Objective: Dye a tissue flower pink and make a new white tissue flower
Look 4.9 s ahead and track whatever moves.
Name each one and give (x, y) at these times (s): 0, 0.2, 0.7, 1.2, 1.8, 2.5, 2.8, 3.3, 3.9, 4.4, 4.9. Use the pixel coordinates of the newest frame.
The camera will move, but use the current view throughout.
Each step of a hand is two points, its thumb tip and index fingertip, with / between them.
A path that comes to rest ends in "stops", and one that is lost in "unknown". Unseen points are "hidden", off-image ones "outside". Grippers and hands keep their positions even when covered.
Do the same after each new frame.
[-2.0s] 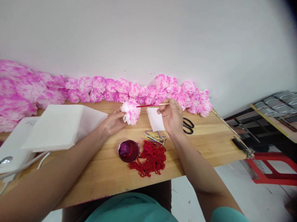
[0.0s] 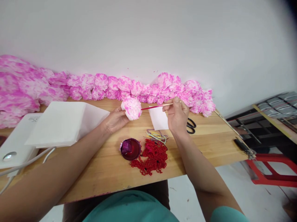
red-tipped wooden dye stick: (157, 106) (157, 107) (156, 121) (151, 127) (144, 133) (146, 131) (154, 116) (154, 104) (153, 102) (155, 102) (153, 104)
right hand: (176, 97)/(167, 104) (175, 97)/(168, 104) (179, 104)/(166, 116) unknown

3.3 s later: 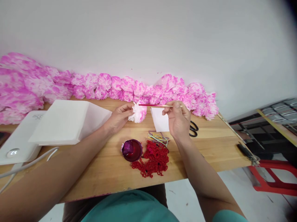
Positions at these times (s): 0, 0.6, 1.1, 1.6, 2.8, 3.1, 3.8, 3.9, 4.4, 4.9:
pink and white tissue flower: (138, 112) (139, 113) (139, 112) (138, 112) (137, 111) (137, 111) (136, 109) (136, 108) stops
red-tipped wooden dye stick: (157, 105) (156, 104) (158, 104) (156, 106) (156, 106) (156, 106) (158, 107) (159, 113) (147, 138) (149, 136)
right hand: (176, 102)/(168, 107) (175, 102)/(166, 106) (177, 102)/(169, 105) (174, 102)/(166, 107) (174, 104)/(166, 105) (173, 104)/(166, 106) (176, 102)/(168, 106) (180, 103)/(169, 110) (147, 136)/(147, 144) (158, 123)/(151, 133)

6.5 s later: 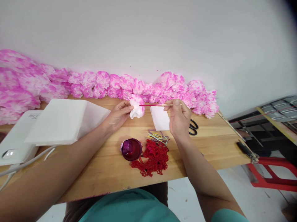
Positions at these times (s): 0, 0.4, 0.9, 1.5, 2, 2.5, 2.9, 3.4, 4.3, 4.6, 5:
red-tipped wooden dye stick: (157, 105) (158, 106) (159, 106) (159, 107) (160, 105) (157, 108) (155, 110) (154, 111) (157, 110) stops
right hand: (175, 100)/(166, 104) (178, 101)/(168, 105) (179, 100)/(168, 105) (179, 99)/(168, 105) (181, 98)/(170, 104) (175, 99)/(166, 107) (172, 100)/(163, 108) (170, 101)/(161, 109) (175, 100)/(166, 107) (173, 101)/(165, 106) (176, 102)/(166, 109)

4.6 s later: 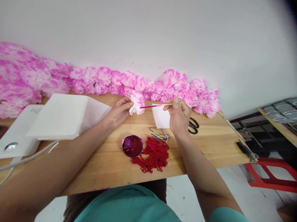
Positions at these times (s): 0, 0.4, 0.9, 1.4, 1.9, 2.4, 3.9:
pink and white tissue flower: (137, 103) (137, 103) (137, 103) (136, 102) (138, 107) (141, 110) (149, 111)
red-tipped wooden dye stick: (157, 106) (159, 107) (145, 134) (147, 138) stops
left hand: (135, 103)/(132, 102) (135, 103)/(132, 102) (135, 103)/(132, 102) (135, 104)/(133, 101) (136, 109)/(135, 104) (138, 113)/(139, 106) (145, 114)/(144, 111)
right hand: (175, 98)/(167, 104) (179, 99)/(168, 106) (145, 135)/(141, 139) (149, 147)/(143, 141) (164, 102)/(155, 102) (148, 113)/(149, 93) (145, 111)/(146, 99)

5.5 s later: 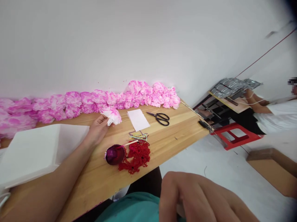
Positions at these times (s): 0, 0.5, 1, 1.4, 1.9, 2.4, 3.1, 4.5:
pink and white tissue flower: (112, 116) (114, 117) (115, 117) (116, 117) (116, 117) (117, 117) (118, 117) (119, 118)
red-tipped wooden dye stick: (127, 144) (127, 144) (127, 144) (127, 144) (124, 144) (131, 143) (133, 137) (131, 110)

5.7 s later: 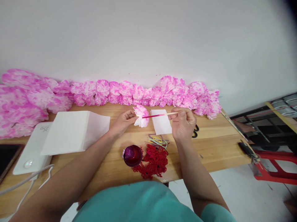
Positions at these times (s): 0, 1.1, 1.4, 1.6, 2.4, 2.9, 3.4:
pink and white tissue flower: (142, 116) (141, 114) (141, 114) (140, 114) (140, 114) (137, 113) (135, 113)
red-tipped wooden dye stick: (160, 115) (157, 121) (156, 119) (156, 122) (156, 119) (162, 122) (139, 156)
left hand: (140, 118)/(136, 117) (140, 117)/(137, 116) (140, 117)/(138, 116) (140, 117)/(138, 116) (140, 117)/(138, 115) (138, 117)/(135, 113) (136, 117)/(134, 111)
right hand: (180, 110)/(174, 111) (174, 117)/(168, 117) (171, 116)/(166, 117) (172, 117)/(166, 117) (172, 115)/(166, 115) (182, 112)/(175, 116) (137, 170)/(139, 164)

